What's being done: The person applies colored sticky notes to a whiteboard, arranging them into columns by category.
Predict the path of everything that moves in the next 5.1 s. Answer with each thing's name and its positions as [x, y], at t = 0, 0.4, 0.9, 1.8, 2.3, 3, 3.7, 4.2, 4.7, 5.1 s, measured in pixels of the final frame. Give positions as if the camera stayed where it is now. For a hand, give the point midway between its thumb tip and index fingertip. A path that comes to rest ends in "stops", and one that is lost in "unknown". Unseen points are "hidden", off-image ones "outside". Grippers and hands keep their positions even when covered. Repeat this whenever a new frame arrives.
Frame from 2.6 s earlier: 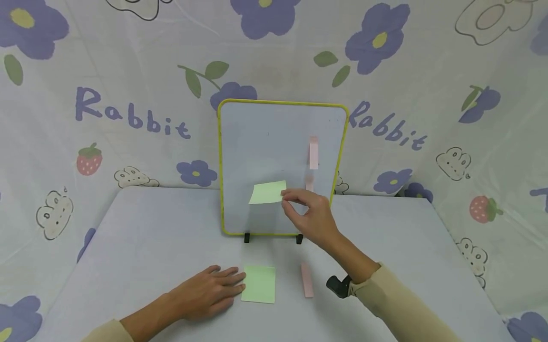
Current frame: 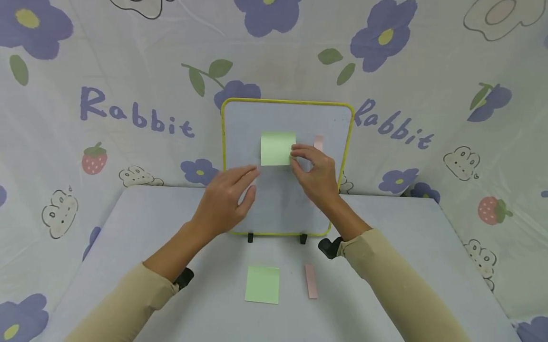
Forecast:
left hand: [264, 181] [274, 156] stops
right hand: [295, 158] [294, 158] [292, 159] [283, 153] [296, 151] [298, 155] [299, 173] [288, 225] [285, 268] [283, 279]

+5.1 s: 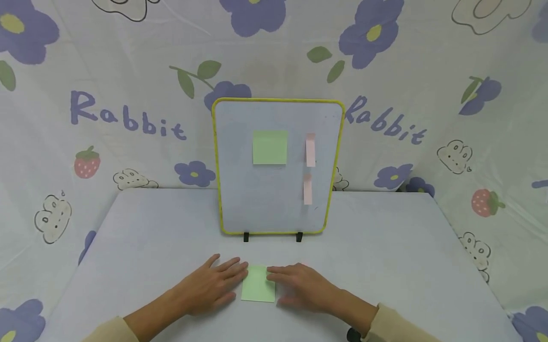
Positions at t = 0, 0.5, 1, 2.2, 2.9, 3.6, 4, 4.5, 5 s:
green square sticky note: [259, 283] [259, 283] [259, 283] [259, 272] [261, 269] [264, 240] [264, 224] [268, 194] [265, 188]
right hand: [278, 279] [274, 283] [273, 281] [275, 268] [279, 258] [283, 238] [282, 226] [285, 201] [284, 195]

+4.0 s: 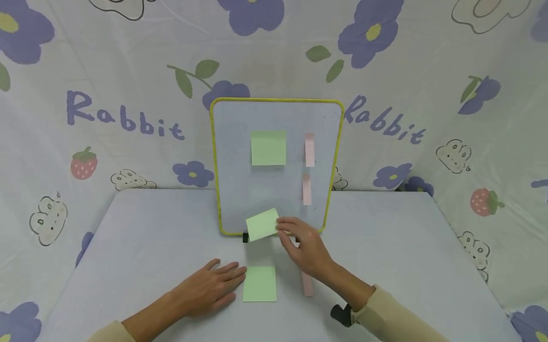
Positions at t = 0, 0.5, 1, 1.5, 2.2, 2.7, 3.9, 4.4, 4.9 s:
green square sticky note: [263, 225] [267, 194] [265, 188] [266, 188] [267, 189] [267, 189] [260, 190] [262, 188] [266, 187]
left hand: [249, 275] [249, 273] [249, 273] [249, 272] [246, 214] [260, 192] stops
right hand: [281, 226] [284, 201] [283, 196] [283, 195] [282, 195] [282, 196] [269, 193] [272, 191] [283, 191]

